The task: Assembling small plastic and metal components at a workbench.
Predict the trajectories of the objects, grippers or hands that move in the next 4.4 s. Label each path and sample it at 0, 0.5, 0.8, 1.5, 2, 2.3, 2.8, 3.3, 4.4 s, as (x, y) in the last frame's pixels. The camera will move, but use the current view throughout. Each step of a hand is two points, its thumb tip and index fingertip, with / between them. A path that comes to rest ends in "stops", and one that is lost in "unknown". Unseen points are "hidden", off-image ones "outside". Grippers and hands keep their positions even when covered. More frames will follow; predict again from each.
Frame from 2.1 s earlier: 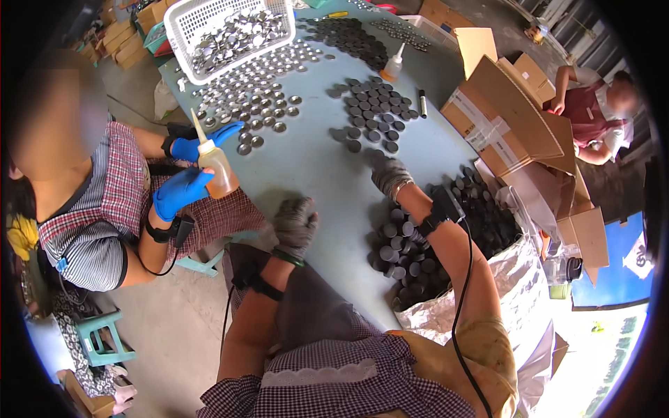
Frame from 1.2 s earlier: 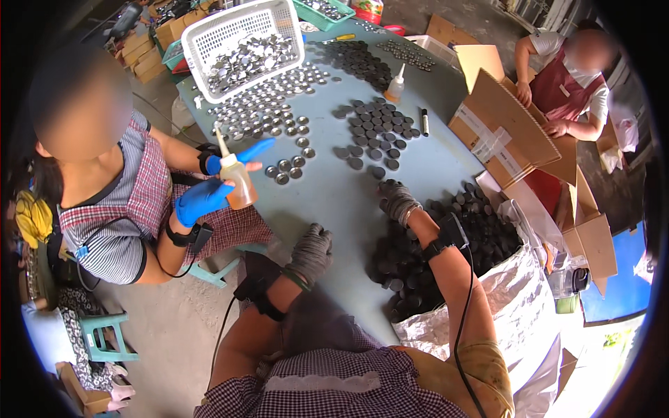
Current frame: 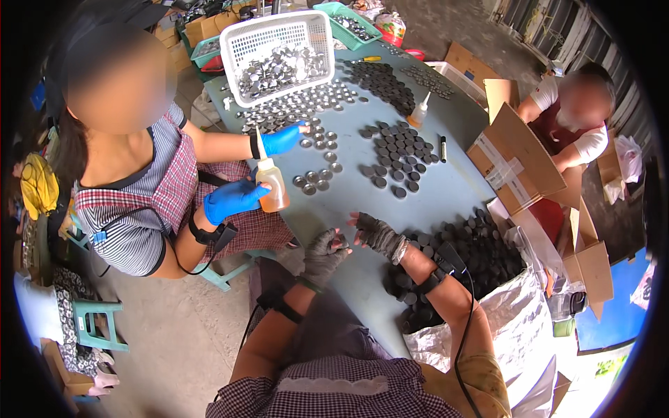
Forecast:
left hand: (349, 252)/(341, 231) (345, 246)/(335, 223) (344, 243)/(336, 225) (340, 244)/(335, 231) (337, 242)/(335, 230) (339, 243)/(337, 231) (338, 247)/(335, 241) (338, 242)/(338, 241) (326, 239)/(327, 235)
right hand: (358, 234)/(350, 215) (341, 232)/(338, 229) (343, 197)/(346, 191) (355, 196)/(354, 185) (373, 200)/(373, 179) (371, 187)/(369, 173) (394, 160)/(392, 151) (404, 199)/(402, 192) (419, 229)/(414, 218)

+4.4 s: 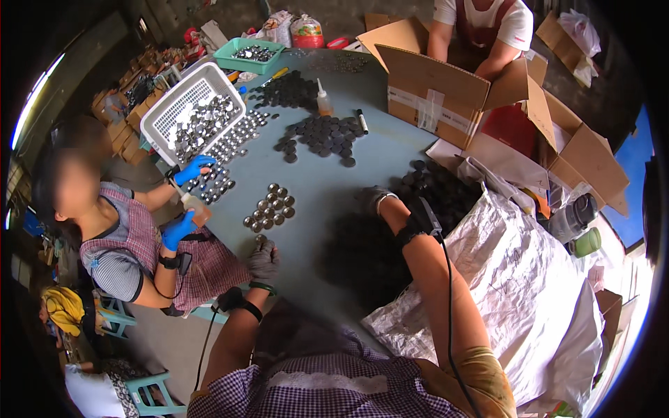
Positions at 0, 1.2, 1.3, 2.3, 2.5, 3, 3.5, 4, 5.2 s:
black round cap: hidden hidden hidden (283, 209) (286, 208) (274, 197) (312, 174) (346, 155) (364, 148)
left hand: (274, 250)/(273, 246) (354, 233)/(355, 218) (357, 232)/(360, 216) (311, 234)/(302, 218) (311, 233)/(303, 218) (301, 245)/(291, 232) (305, 249)/(298, 238) (312, 247)/(308, 237) (310, 224)/(302, 209)
right hand: (364, 208)/(358, 200) (371, 205)/(364, 194) (373, 204)/(367, 193) (320, 215)/(314, 208) (315, 217)/(313, 213) (294, 217)/(295, 209) (293, 222)/(292, 209) (344, 176)/(347, 168) (362, 195)/(362, 188)

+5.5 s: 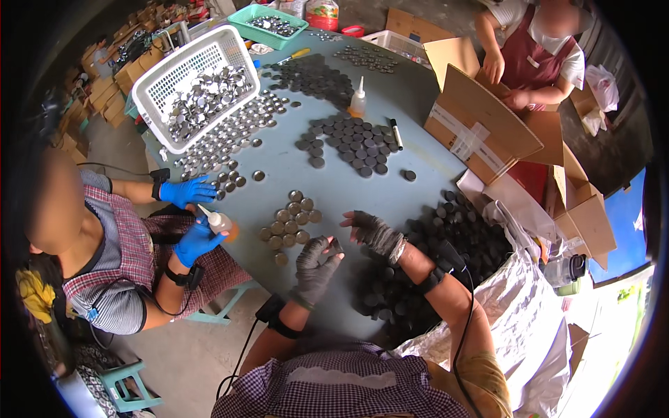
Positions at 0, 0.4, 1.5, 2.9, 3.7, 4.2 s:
black round cap: (334, 247) (332, 246) hidden (377, 177) stops
left hand: (340, 257)/(331, 240) (338, 256)/(329, 240) (349, 266)/(346, 253) (327, 270)/(323, 255) (327, 270)/(321, 251) (330, 269)/(325, 250)
right hand: (352, 231)/(344, 215) (349, 239)/(341, 235) (363, 193)/(362, 188) (385, 215)/(387, 206) (341, 247)/(329, 231) (333, 256)/(326, 249)

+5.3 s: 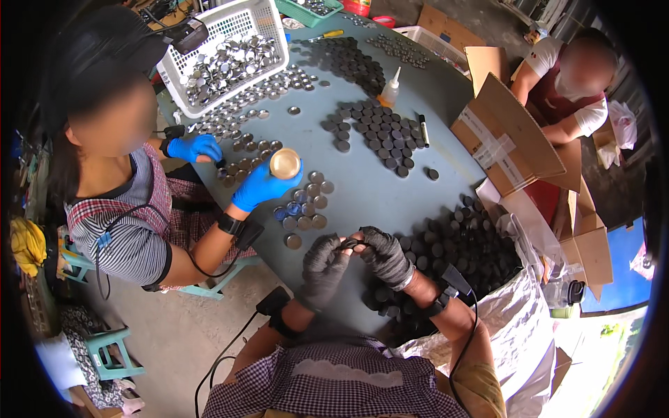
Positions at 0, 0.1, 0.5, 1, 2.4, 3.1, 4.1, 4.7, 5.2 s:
black round cap: hidden hidden hidden hidden hidden hidden (350, 249) (333, 240) (376, 208)
left hand: (348, 251)/(346, 242) (349, 249)/(345, 240) (344, 251)/(342, 240) (346, 257)/(343, 245) (355, 259)/(354, 242) (346, 288)/(348, 278) (351, 261)/(348, 242) (335, 254)/(327, 238) (336, 271)/(334, 259)
right hand: (356, 250)/(354, 238) (358, 251)/(353, 239) (357, 253)/(353, 237) (357, 254)/(354, 241) (359, 248)/(350, 241) (413, 237)/(413, 229) (359, 257)/(353, 233) (336, 243)/(336, 235) (335, 223)/(335, 215)

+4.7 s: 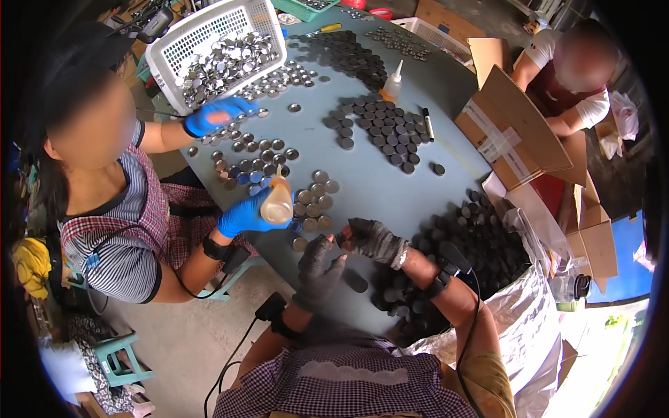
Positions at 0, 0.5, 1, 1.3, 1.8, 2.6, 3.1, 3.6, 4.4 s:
black round cap: (340, 241) (384, 206) (421, 175) stops
black round cap: hidden hidden hidden hidden (365, 241) (348, 237) (382, 204) (408, 177) (417, 190)
left hand: (342, 256)/(334, 240) (344, 273)/(342, 261) (380, 275)/(390, 259) (388, 271)/(399, 255) (366, 247)/(364, 226) (352, 246)/(342, 220) (339, 255)/(331, 238) (372, 297)/(377, 278) (358, 259)/(352, 242)
right hand: (343, 245)/(342, 237) (341, 222)/(340, 214) (394, 216)/(398, 198) (385, 229)/(386, 222) (373, 234)/(369, 233) (365, 236)/(360, 229) (328, 208)/(330, 197) (395, 195)/(397, 179) (369, 238)/(359, 223)

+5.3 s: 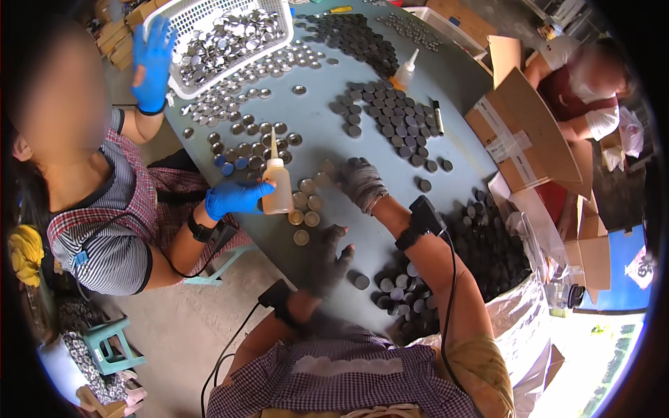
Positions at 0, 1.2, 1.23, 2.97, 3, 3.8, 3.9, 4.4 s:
black round cap: hidden (356, 232) (354, 231) (396, 167) stops
black round cap: hidden hidden hidden hidden hidden (369, 238) (360, 235) (352, 232)
left hand: (350, 247)/(345, 231) (361, 244)/(356, 225) (358, 243)/(354, 225) (399, 269)/(405, 253) (400, 268)/(407, 252) (373, 250)/(373, 234) (364, 247)/(361, 231) (355, 244)/(350, 227)
right hand: (340, 184)/(343, 176) (372, 222)/(363, 205) (369, 223)/(360, 205) (397, 203)/(401, 197) (397, 204)/(400, 198) (384, 204)/(381, 197) (373, 211)/(367, 200) (363, 224)/(358, 218)

